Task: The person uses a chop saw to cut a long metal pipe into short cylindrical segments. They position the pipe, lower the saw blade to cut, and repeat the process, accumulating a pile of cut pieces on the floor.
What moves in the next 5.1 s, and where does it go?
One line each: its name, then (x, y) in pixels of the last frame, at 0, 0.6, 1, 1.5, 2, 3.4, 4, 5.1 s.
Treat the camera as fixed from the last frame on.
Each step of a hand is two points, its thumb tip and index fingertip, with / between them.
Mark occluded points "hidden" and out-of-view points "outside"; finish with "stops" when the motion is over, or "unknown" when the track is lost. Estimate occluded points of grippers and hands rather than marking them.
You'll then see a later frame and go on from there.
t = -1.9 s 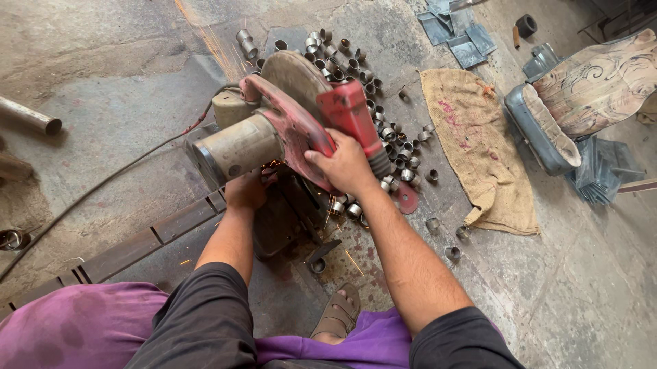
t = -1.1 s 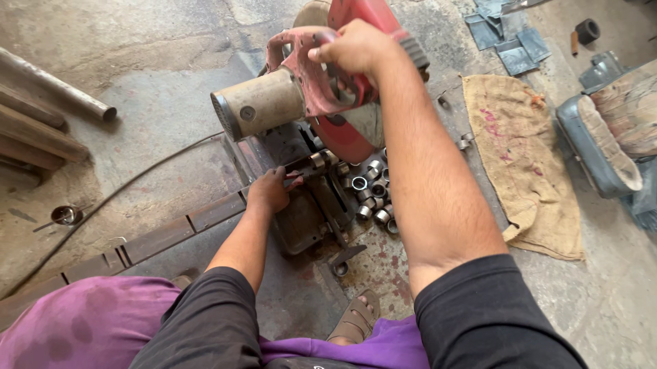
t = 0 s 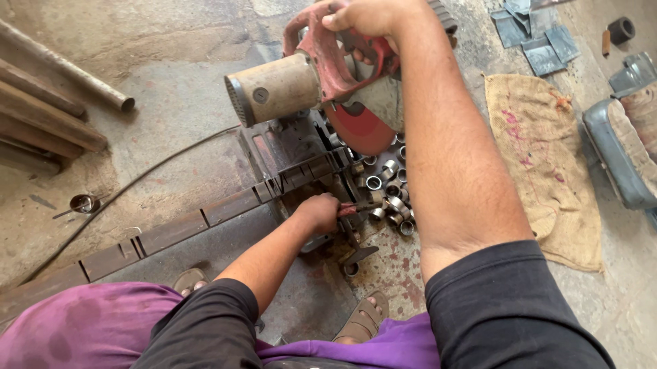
red chop saw: (328, 82) (328, 79) (331, 80) (332, 74) (332, 77) (332, 71) (344, 78) (332, 89)
red-handled pliers: (349, 210) (364, 214) (354, 217) (339, 231) (264, 247) (239, 263) stops
long metal pipe: hidden hidden hidden hidden outside outside outside (449, 258)
left hand: (330, 225)/(333, 217) (364, 230)/(359, 220) (346, 242)/(349, 223) (322, 243)/(322, 237) (261, 248)/(249, 252) outside (41, 83)/outside (380, 262)/(381, 233)
right hand: (327, 22)/(335, 25) (331, 26)/(342, 29) (333, 29)/(347, 30) (345, 22)/(360, 28) (351, 15)/(368, 4) (384, 23)/(396, 18) (388, 16)/(400, 13) (447, 343)/(495, 183)

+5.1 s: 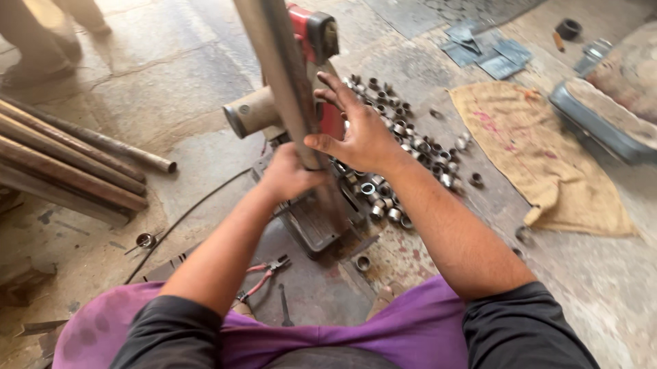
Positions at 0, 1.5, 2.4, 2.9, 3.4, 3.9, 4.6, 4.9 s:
long metal pipe: (287, 92) (482, 269) (486, 279) (467, 253) (453, 225) (452, 210) (469, 160) (470, 153)
pile of cut metal rings: (411, 144) (411, 144) (411, 144) (409, 136) (412, 133) (422, 127) (410, 124) (408, 120)
left hand: (324, 177)/(322, 161) (328, 229)/(323, 219) (324, 234)/(319, 225) (315, 236)/(310, 228) (303, 236)/(296, 229) (294, 244)/(288, 237) stops
right hand: (312, 144)/(329, 74) (457, 276)/(463, 270) (462, 281)/(472, 280) (422, 240)/(435, 240) (421, 216)/(436, 214) (430, 209)/(444, 214) (434, 173)/(446, 161) (438, 167)/(457, 158)

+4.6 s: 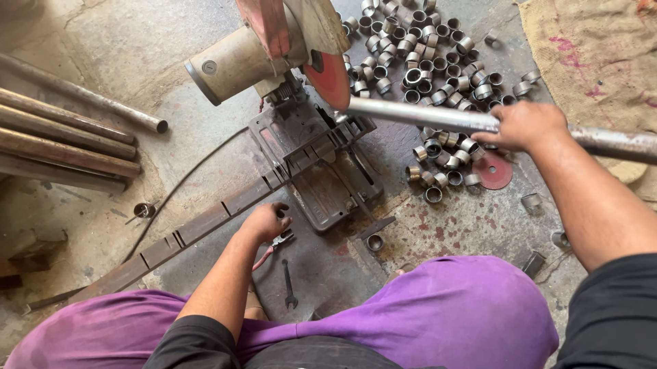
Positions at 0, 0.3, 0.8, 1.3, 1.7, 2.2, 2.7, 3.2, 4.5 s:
long metal pipe: (524, 130) (528, 119) (500, 132) (502, 144) (483, 152) (507, 162) (506, 156) (527, 102) (519, 264)
pile of cut metal rings: (431, 77) (432, 69) (432, 73) (443, 77) (441, 75) (436, 77) (433, 75) (438, 67) (440, 86)
right hand: (471, 140)/(494, 120) (479, 130)/(511, 116) (437, 132)/(462, 120) (444, 120)/(475, 116) (395, 129)/(418, 119) (449, 149)/(468, 136) (460, 155)/(483, 141) (478, 126)/(489, 97) (483, 253)/(500, 234)

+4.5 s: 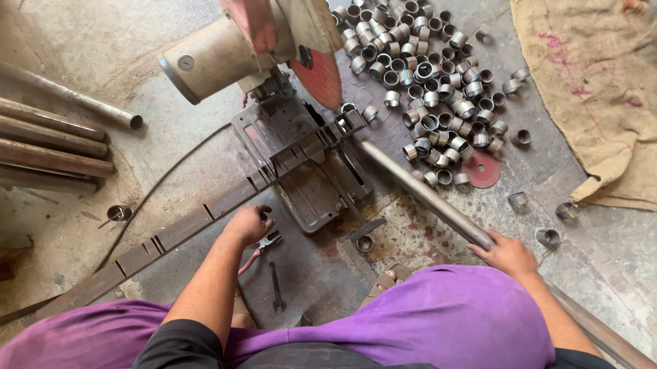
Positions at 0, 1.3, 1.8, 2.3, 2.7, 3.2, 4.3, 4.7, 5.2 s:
long metal pipe: (503, 256) (488, 178) (453, 168) (464, 156) (475, 131) (484, 127) (434, 141) (444, 135) (416, 127)
pile of cut metal rings: (431, 82) (435, 80) (440, 84) (443, 78) (432, 74) (438, 69) (445, 70) (455, 73) (444, 62)
left hand: (273, 222)/(269, 211) (258, 232)/(255, 221) (258, 234)/(255, 223) (256, 235)/(252, 223) (260, 233)/(257, 221) (263, 230)/(259, 218) (259, 233)/(255, 222) stops
right hand: (469, 246)/(485, 227) (459, 181)/(477, 159) (405, 153)/(422, 141) (420, 144)/(438, 135) (442, 140)/(457, 120) (444, 136)/(460, 113) (365, 115)/(385, 105) (406, 109)/(430, 107) (354, 102)/(372, 95)

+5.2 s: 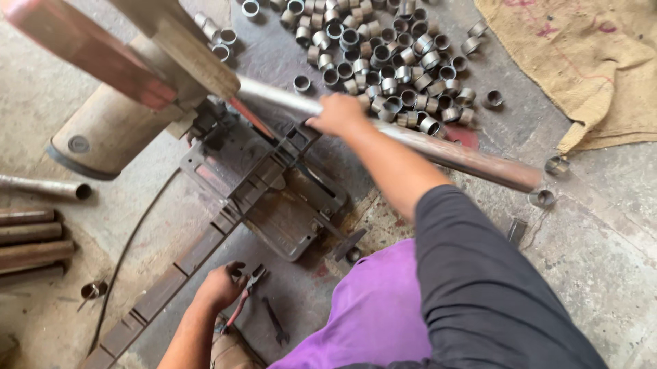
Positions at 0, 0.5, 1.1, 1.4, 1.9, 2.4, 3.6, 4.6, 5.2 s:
long metal pipe: (380, 129) (399, 111) (446, 173) (459, 184) (524, 271) (513, 241) (472, 225) (249, 290) (156, 309)
pile of cut metal rings: (385, 62) (399, 54) (387, 72) (386, 77) (378, 84) stops
left hand: (247, 277)/(242, 265) (251, 277)/(245, 265) (263, 277)/(257, 263) (258, 287)/(251, 272) (256, 295)/(247, 280) (256, 304)/(247, 284) (227, 288)/(216, 270) (214, 334)/(202, 307) (165, 312)/(164, 289)
right hand: (307, 122)/(326, 107) (347, 93)/(372, 84) (408, 168)/(429, 155) (413, 168)/(435, 157) (483, 261)/(496, 237) (473, 225)/(497, 214) (448, 225)/(469, 217) (272, 299)/(274, 243) (190, 307)/(165, 278)

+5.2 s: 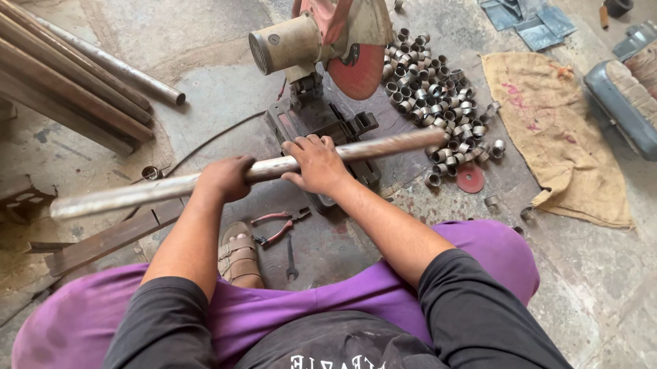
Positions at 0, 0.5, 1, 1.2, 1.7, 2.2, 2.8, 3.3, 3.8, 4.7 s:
red chop saw: (323, 43) (323, 43) (323, 43) (323, 43) (323, 43) (323, 43) (323, 43) (333, 53) (342, 61) (343, 68)
long metal pipe: (251, 172) (221, 186) (222, 188) (225, 189) (225, 186) (226, 186) (221, 188) (218, 191) stops
left hand: (247, 183)/(253, 166) (231, 192)/(234, 175) (233, 195)/(233, 175) (233, 199)/(233, 180) (239, 192)/(234, 177) (240, 186)/(239, 173) stops
right hand: (287, 178)/(287, 144) (308, 185)/(309, 165) (311, 194)/(309, 180) (311, 194)/(309, 180) (312, 195)/(310, 182) (315, 192)/(314, 178) (312, 170)/(311, 154) unknown

